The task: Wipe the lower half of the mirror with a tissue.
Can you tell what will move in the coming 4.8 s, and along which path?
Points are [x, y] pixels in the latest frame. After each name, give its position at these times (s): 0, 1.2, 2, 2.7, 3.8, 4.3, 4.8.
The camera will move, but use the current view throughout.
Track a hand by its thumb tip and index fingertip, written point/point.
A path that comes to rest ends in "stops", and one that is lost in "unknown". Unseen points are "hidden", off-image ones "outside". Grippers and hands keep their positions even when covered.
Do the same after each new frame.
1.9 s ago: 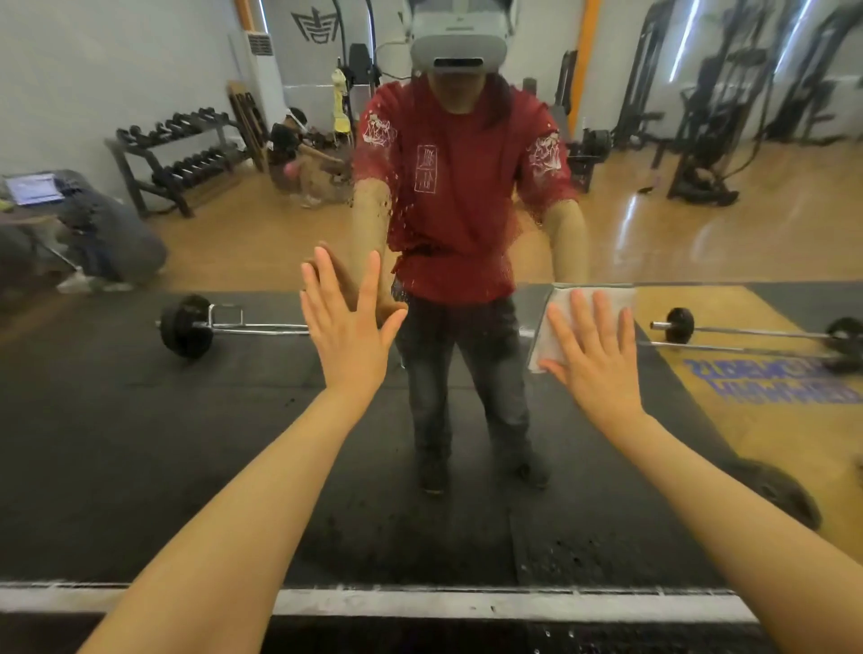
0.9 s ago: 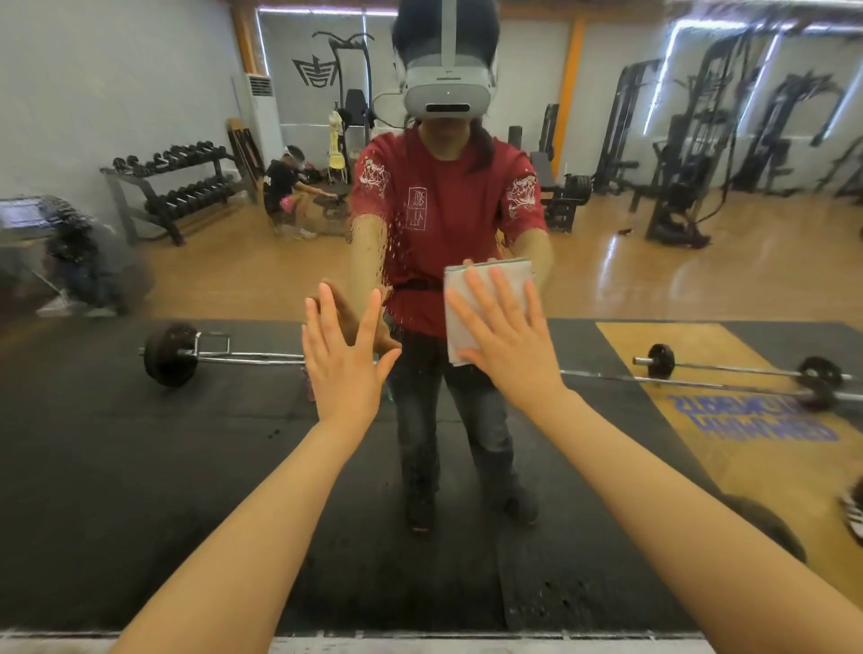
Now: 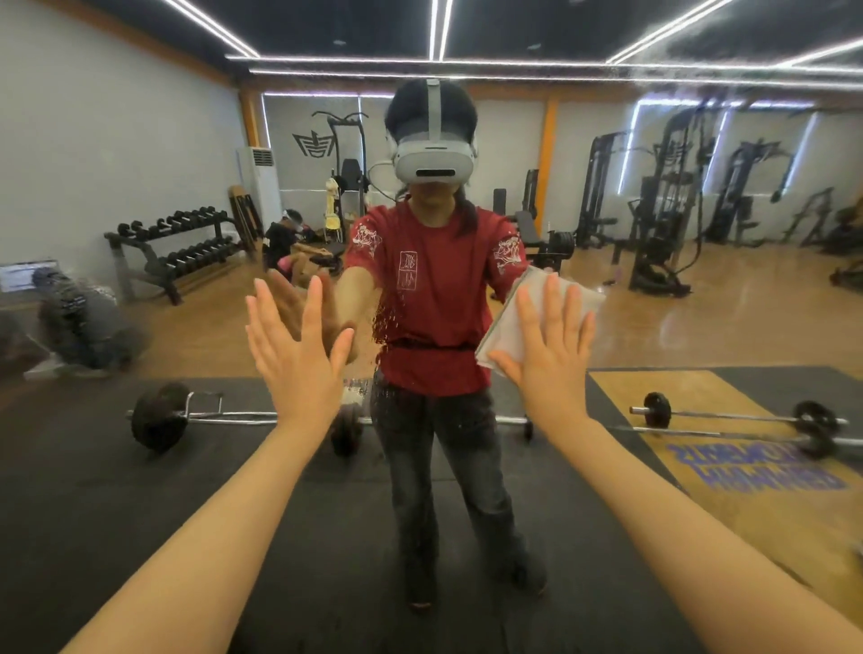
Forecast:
folded white tissue: [538, 321] [525, 266] [464, 322] [465, 283] [469, 416] [446, 381] [532, 437]
left hand: [347, 327]/[313, 277] [338, 303]/[298, 257] [341, 304]/[302, 259] [340, 303]/[300, 258] [339, 322]/[301, 279] [347, 366]/[297, 324] [347, 364]/[297, 327]
right hand: [495, 350]/[528, 285] [478, 301]/[500, 220] [449, 359]/[430, 292] [440, 320]/[429, 245] [443, 442]/[438, 382] [415, 411]/[420, 350] [505, 458]/[511, 404]

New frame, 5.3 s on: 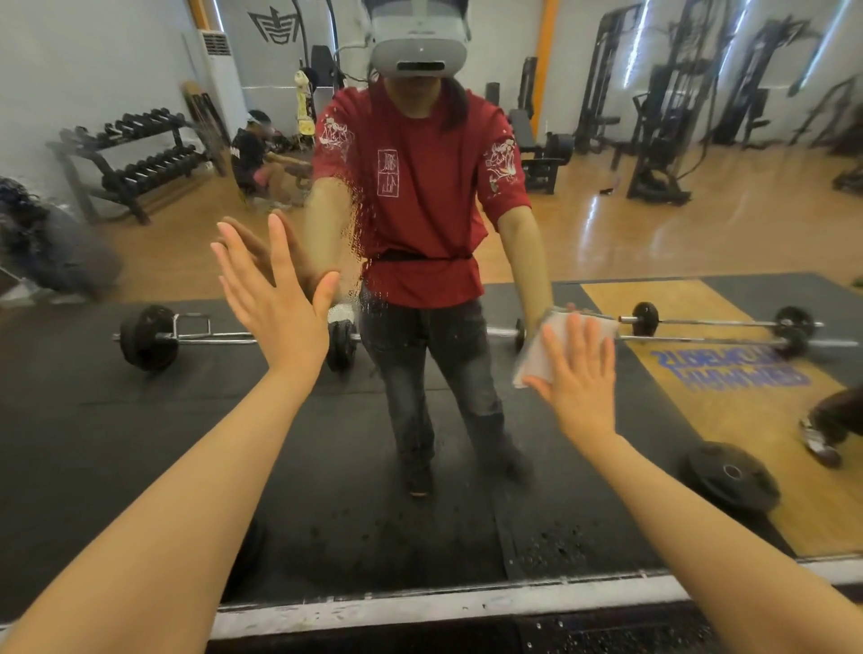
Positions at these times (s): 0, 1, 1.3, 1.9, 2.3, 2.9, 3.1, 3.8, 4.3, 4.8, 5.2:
folded white tissue: [566, 351] [541, 346] [439, 345] [447, 281] [448, 293] [389, 333] [417, 344] [415, 318] [379, 296] [305, 260] [360, 242]
left hand: [334, 264]/[271, 221] [335, 265]/[274, 224] [336, 264]/[275, 223] [326, 282]/[276, 225] [272, 262]/[234, 202] [249, 326]/[200, 266] [246, 326]/[201, 264] [248, 328]/[203, 265] [252, 328]/[203, 265] [251, 332]/[202, 265] [193, 215]/[116, 133]
right hand: [531, 371]/[553, 317] [511, 371]/[518, 318] [431, 370]/[410, 321] [420, 313]/[413, 248] [428, 323]/[410, 261] [368, 361]/[357, 301] [400, 371]/[381, 315] [388, 347]/[390, 281] [353, 329]/[354, 257] [287, 304]/[249, 219] [324, 279]/[327, 187]

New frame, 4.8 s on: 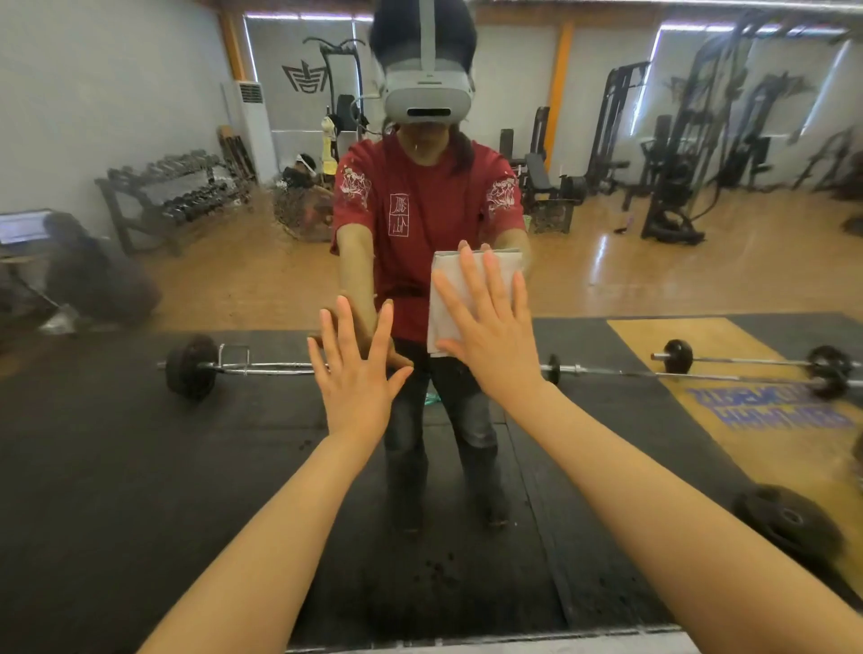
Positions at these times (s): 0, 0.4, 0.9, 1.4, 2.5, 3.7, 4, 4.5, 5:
folded white tissue: [476, 302] [533, 287] [587, 275] [586, 261] [492, 296] [522, 372] [552, 375] [495, 340] [465, 368]
left hand: [405, 367]/[381, 305] [395, 262]/[350, 193] [400, 257]/[352, 192] [398, 260]/[352, 193] [399, 259]/[352, 186] [402, 256]/[358, 192] [405, 256]/[359, 194] [369, 285]/[333, 225] [277, 342]/[214, 268]
right hand: [445, 341]/[440, 265] [485, 319]/[515, 239] [536, 292]/[597, 227] [535, 265]/[609, 213] [458, 309]/[467, 249] [497, 385]/[492, 343] [523, 387]/[520, 345] [464, 355]/[466, 305] [439, 380]/[432, 337]

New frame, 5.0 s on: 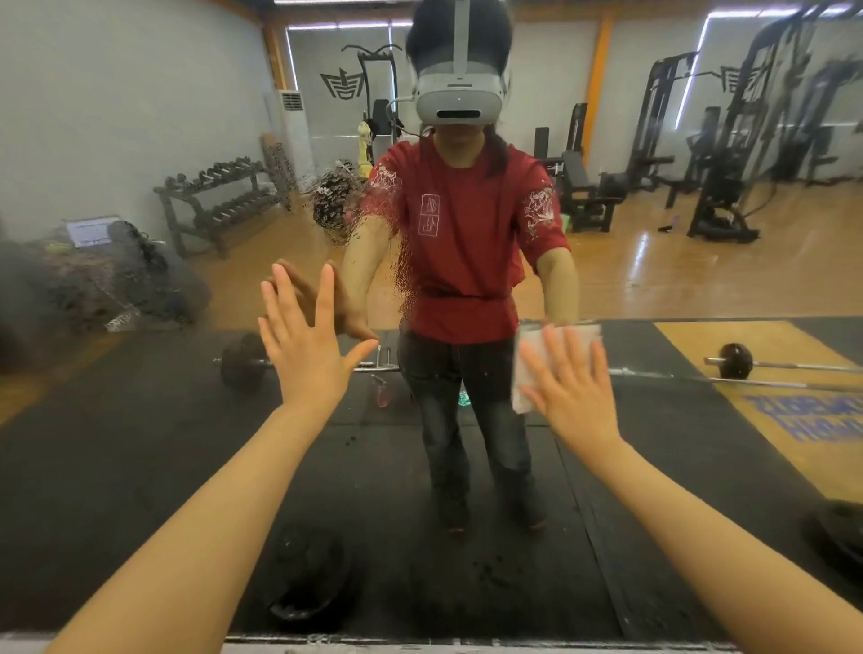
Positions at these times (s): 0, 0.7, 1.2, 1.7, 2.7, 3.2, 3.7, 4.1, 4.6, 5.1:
folded white tissue: [557, 367] [539, 386] [433, 378] [445, 377] [462, 301] [478, 291] [466, 291] [554, 206] [493, 184] [436, 178]
left hand: [374, 338]/[324, 267] [377, 342]/[322, 267] [375, 346]/[324, 268] [356, 363]/[321, 289] [309, 301]/[263, 245] [312, 291]/[265, 237] stops
right hand: [527, 378]/[525, 335] [515, 401]/[508, 363] [419, 390]/[399, 352] [420, 388]/[418, 343] [429, 309]/[448, 252] [443, 300]/[471, 244] [433, 300]/[462, 243] [516, 191]/[582, 157] [450, 176]/[496, 116] [396, 194]/[415, 121]

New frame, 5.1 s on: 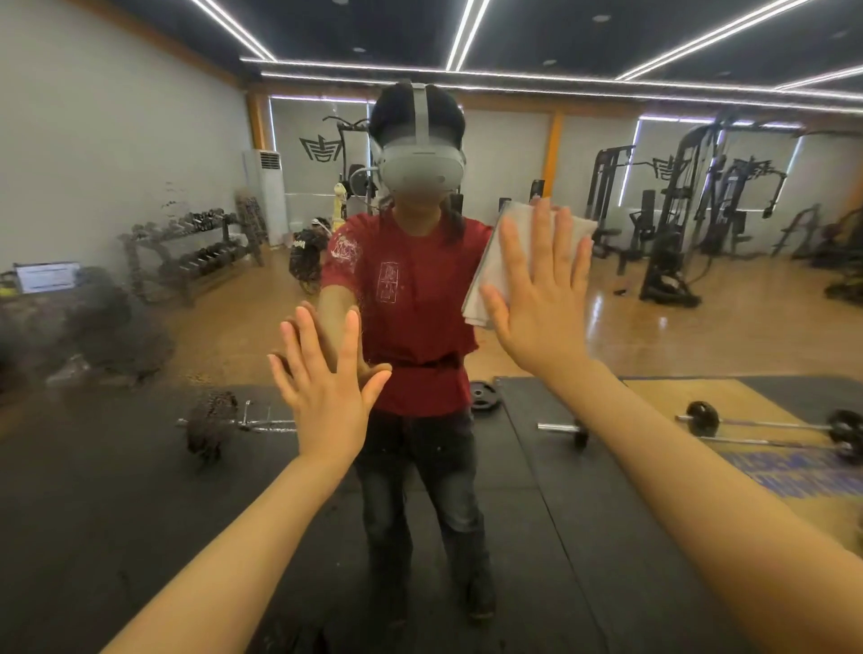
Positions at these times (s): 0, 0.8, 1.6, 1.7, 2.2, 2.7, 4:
folded white tissue: [529, 267] [490, 283] [488, 399] [493, 403] [461, 446] [467, 326] [409, 273]
left hand: [386, 365]/[346, 312] [383, 370]/[346, 314] [383, 369]/[346, 313] [385, 366]/[347, 311] [384, 368]/[346, 314] [288, 323]/[255, 270] [259, 308]/[228, 255]
right hand: [487, 278]/[511, 216] [447, 292]/[471, 230] [458, 411]/[456, 360] [463, 417]/[459, 367] [436, 460]/[426, 414] [432, 332]/[451, 281] [373, 284]/[386, 221]

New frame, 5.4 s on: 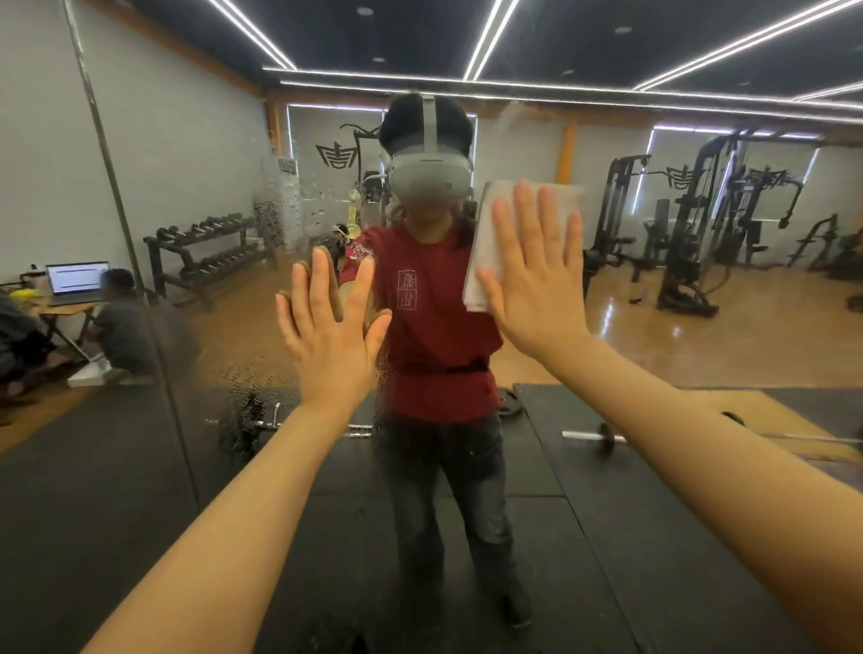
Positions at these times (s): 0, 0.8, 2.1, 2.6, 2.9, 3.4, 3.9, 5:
folded white tissue: [525, 247] [518, 345] [508, 425] [555, 449] [503, 454] [528, 483] [533, 504] [523, 496]
left hand: [383, 308]/[359, 261] [383, 308]/[358, 261] [383, 307]/[358, 261] [381, 423]/[339, 368] stops
right hand: [484, 261]/[506, 198] [477, 361]/[500, 307] [475, 438]/[488, 389] [521, 460]/[535, 415] [473, 471]/[478, 424] [497, 500]/[504, 454] [511, 519]/[507, 479] [500, 511]/[498, 469]

